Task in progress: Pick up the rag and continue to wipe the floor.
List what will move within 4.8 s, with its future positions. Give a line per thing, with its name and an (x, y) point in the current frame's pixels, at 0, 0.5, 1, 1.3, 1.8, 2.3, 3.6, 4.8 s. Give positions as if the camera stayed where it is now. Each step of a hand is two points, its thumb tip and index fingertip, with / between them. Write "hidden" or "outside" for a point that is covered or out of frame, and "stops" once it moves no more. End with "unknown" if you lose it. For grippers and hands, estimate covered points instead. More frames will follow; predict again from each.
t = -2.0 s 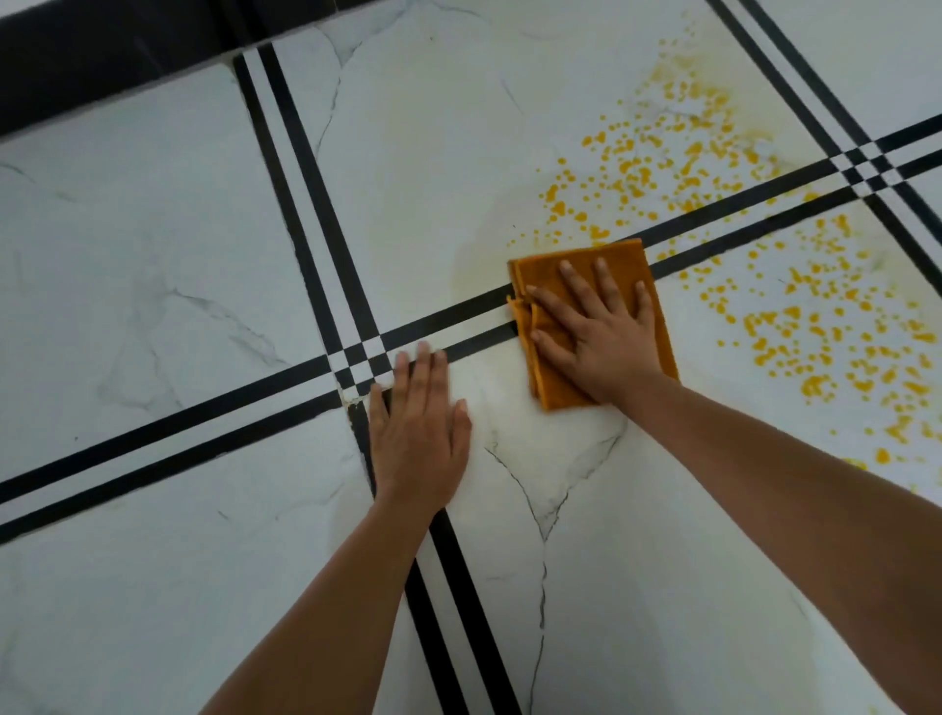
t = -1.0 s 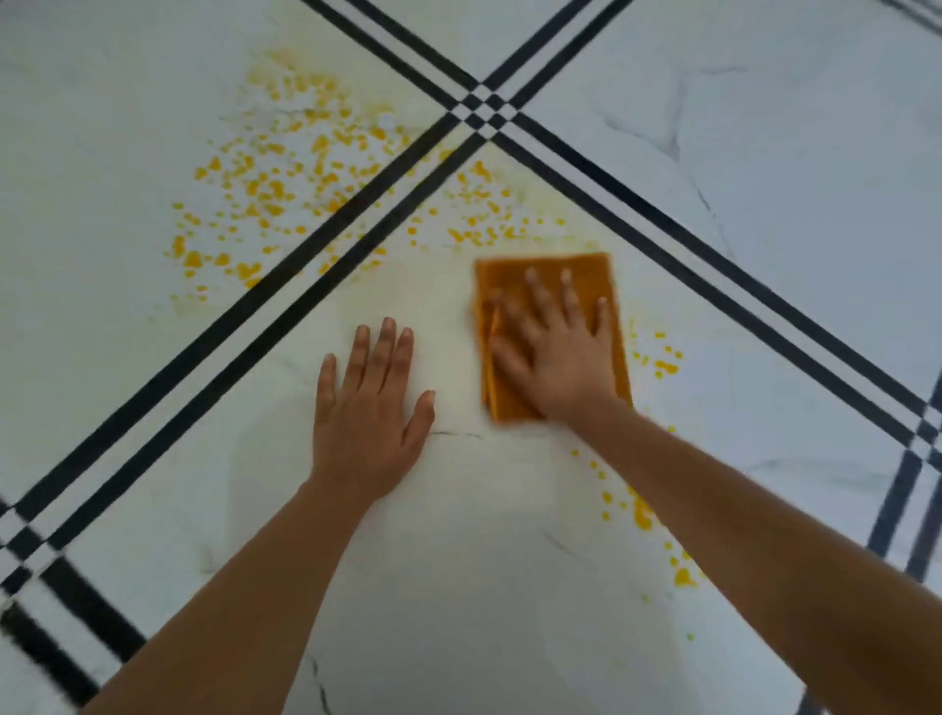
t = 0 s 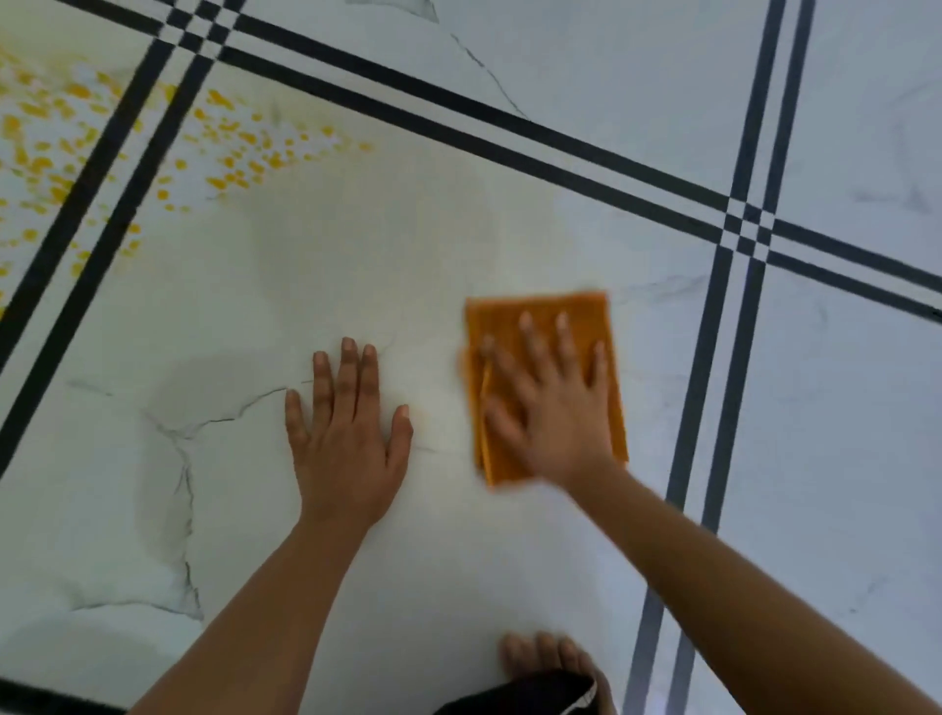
orange rag: (545, 386) (550, 377) (396, 340) (328, 259) (240, 161) (72, 194) outside outside
left hand: (397, 409)/(360, 355) (324, 398)/(275, 350) (231, 389)/(166, 344) (127, 320)/(39, 294) (59, 336)/outside (68, 338)/outside outside outside
right hand: (489, 396)/(491, 334) (497, 385)/(497, 323) (330, 356)/(328, 297) (254, 271)/(249, 212) (161, 172)/(158, 119) (21, 247)/outside outside outside

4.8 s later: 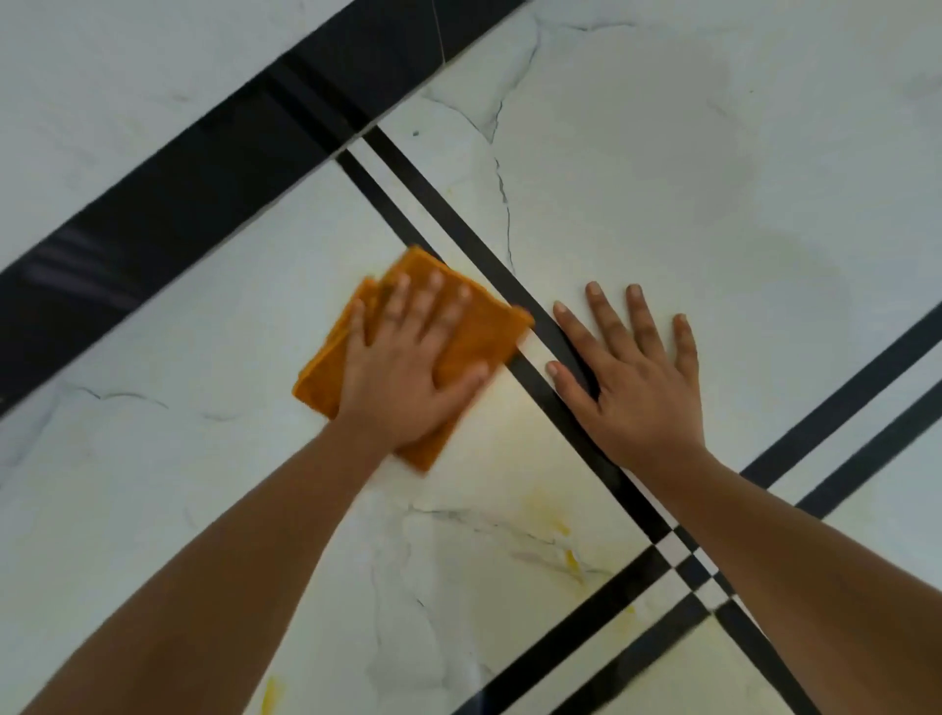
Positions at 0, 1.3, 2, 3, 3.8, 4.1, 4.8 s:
orange rag: (412, 358) (577, 595) (621, 655) outside outside outside outside
left hand: (479, 353)/(450, 278) (693, 662)/(656, 539) outside/(722, 616) outside/(312, 679) outside/(322, 711) outside/(478, 659) outside/(736, 662)
right hand: (557, 361)/(561, 298) (807, 602)/(798, 496) outside/(836, 620) outside/(415, 614) outside outside outside

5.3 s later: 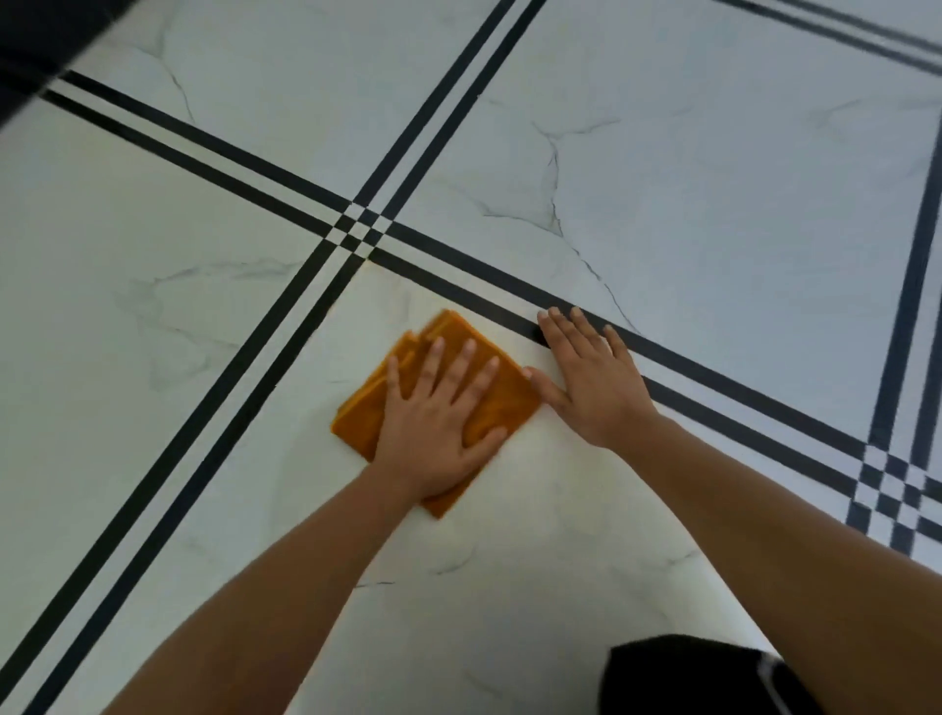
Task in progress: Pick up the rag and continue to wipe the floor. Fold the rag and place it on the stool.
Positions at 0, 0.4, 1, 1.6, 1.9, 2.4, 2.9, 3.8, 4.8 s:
orange rag: (439, 411) (428, 401) (621, 456) hidden hidden hidden hidden hidden hidden
left hand: (501, 420)/(485, 349) (461, 379)/(431, 336) (478, 429)/(418, 362) unknown
right hand: (525, 366)/(542, 308) (475, 375)/(497, 354) (597, 424)/(593, 422) unknown

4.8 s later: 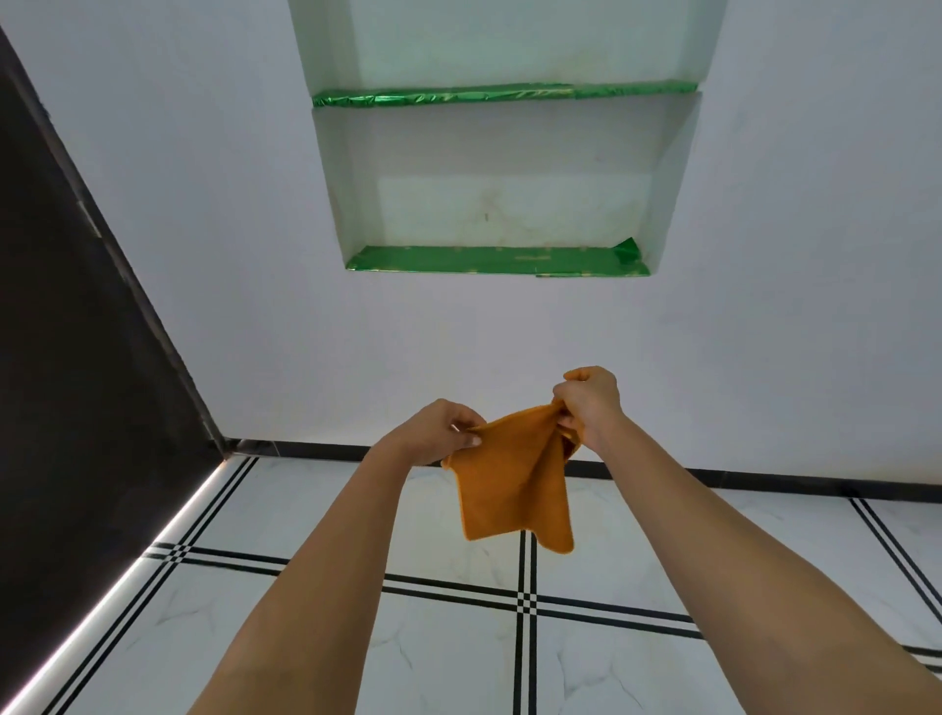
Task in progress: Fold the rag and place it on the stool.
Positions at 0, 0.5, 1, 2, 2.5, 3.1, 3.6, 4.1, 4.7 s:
orange rag: (515, 472) (514, 495) (509, 464) (492, 438) (459, 439) (513, 436) (494, 455) (472, 397) (479, 384)
left hand: (481, 435)/(486, 429) (474, 424)/(481, 421) (495, 413)/(495, 409) (469, 354)/(477, 345) (469, 313)/(465, 302) (427, 310)/(477, 368) (462, 408)/(470, 416) (453, 388)/(436, 369) (446, 342)/(447, 338)
right hand: (558, 402)/(559, 382) (507, 404)/(509, 380) (520, 382)/(522, 370) (533, 382)/(528, 385) (458, 442)/(481, 383) (526, 330)/(512, 349) (510, 418)/(509, 411) (507, 376)/(522, 353) (506, 336)/(512, 345)

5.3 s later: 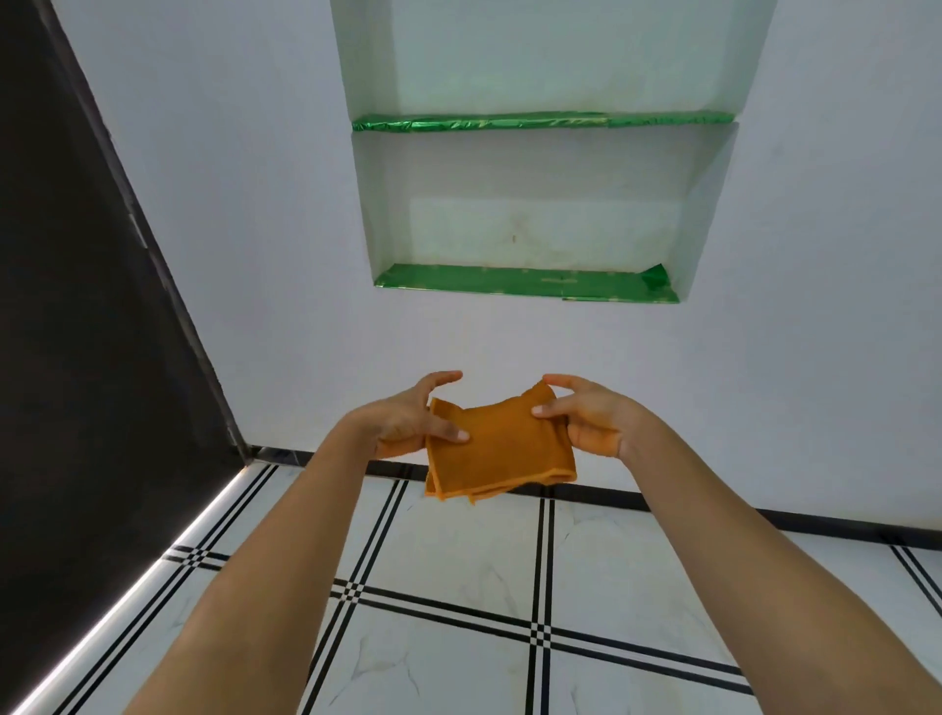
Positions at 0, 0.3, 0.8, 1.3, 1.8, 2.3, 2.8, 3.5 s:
orange rag: (500, 445) (495, 437) (499, 453) (575, 495) outside hidden hidden hidden
left hand: (472, 437)/(469, 385) (470, 402)/(466, 397) (490, 398)/(489, 397) (517, 431)/(514, 432) outside unknown
right hand: (529, 415)/(533, 383) (496, 429)/(513, 400) (493, 425)/(498, 412) (560, 467)/(578, 453) outside unknown

